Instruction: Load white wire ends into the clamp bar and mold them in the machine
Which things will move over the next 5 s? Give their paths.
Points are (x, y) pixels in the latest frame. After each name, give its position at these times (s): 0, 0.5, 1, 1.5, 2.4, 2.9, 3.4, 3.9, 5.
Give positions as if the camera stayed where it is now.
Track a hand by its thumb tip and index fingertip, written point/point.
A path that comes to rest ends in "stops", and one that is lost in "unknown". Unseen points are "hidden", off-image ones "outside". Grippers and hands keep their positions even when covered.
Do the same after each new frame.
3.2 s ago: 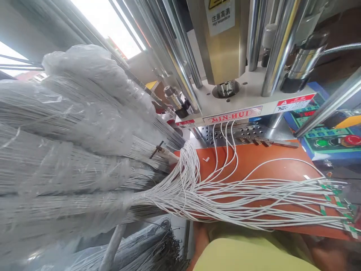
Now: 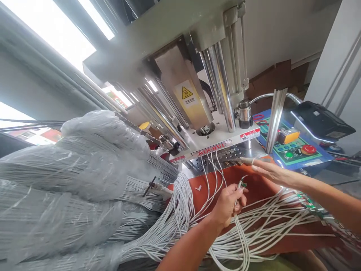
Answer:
metal clamp bar: (240, 161) (240, 161) (242, 160) (241, 172) stops
small bunch of white wires: (237, 211) (238, 209) (230, 202) (232, 204) (238, 209) (239, 208) (234, 201) stops
left hand: (244, 189)/(246, 192) (248, 186)/(244, 191) (238, 179)/(238, 183) (242, 182)/(242, 186) (249, 188)/(244, 191) (249, 187)/(242, 189) (235, 175)/(237, 176) (238, 179)/(237, 178) (241, 181)/(239, 184)
right hand: (254, 172)/(241, 161) (241, 193)/(228, 182) (254, 164)/(250, 165) (254, 185)/(249, 180) (251, 185)/(241, 176) (251, 184)/(242, 176) (244, 189)/(239, 172) (244, 188)/(241, 177) (244, 186)/(240, 171)

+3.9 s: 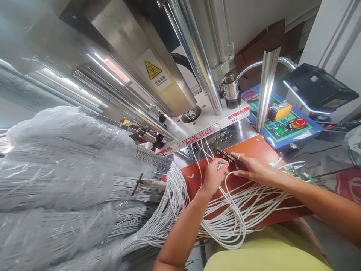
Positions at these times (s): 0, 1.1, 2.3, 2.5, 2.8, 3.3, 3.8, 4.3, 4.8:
small bunch of white wires: (225, 187) (227, 185) (223, 177) (221, 174) (221, 174) (224, 179) stops
left hand: (228, 164)/(227, 163) (232, 165)/(230, 168) (220, 154)/(224, 157) (213, 152)/(216, 156) (217, 154)/(218, 151) (224, 160)/(228, 162) (225, 160)/(229, 162) (225, 160)/(229, 162) (226, 158)/(229, 159)
right hand: (234, 172)/(232, 161) (235, 171)/(230, 155) (237, 170)/(233, 152) stops

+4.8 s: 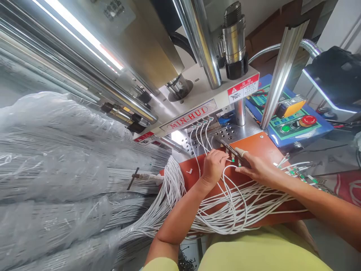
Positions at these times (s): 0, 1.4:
left hand: (227, 155)/(230, 156) (204, 148)/(205, 145)
right hand: (238, 168)/(234, 150) (238, 168)/(234, 159)

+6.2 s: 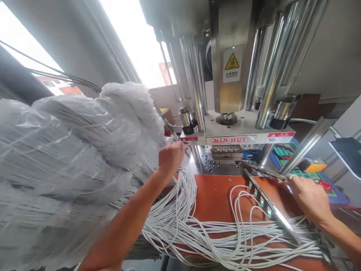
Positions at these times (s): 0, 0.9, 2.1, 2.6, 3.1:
metal clamp bar: (267, 200) (256, 198) hidden hidden hidden
metal clamp bar: (265, 173) (254, 172) hidden hidden hidden
small bunch of white wires: (239, 197) (237, 209) (219, 170) (222, 173) (224, 177)
left hand: (186, 147)/(183, 150) (247, 193)/(250, 185) (216, 146)/(217, 142) (223, 150)/(225, 146) (232, 157)/(232, 147)
right hand: (289, 181)/(292, 184) (266, 212)/(261, 191) unknown

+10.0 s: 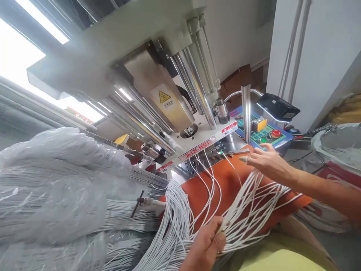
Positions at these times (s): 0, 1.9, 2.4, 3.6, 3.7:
metal clamp bar: (232, 154) (232, 154) (232, 154) (227, 166) (227, 166)
left hand: (225, 234)/(227, 235) (242, 177)/(246, 180) (231, 178)/(230, 178) (237, 178)/(237, 181) (237, 178)/(237, 181)
right hand: (255, 157)/(244, 158) (245, 174)/(232, 163) (259, 185)/(255, 185) (239, 173)/(241, 173) (239, 173)/(240, 174)

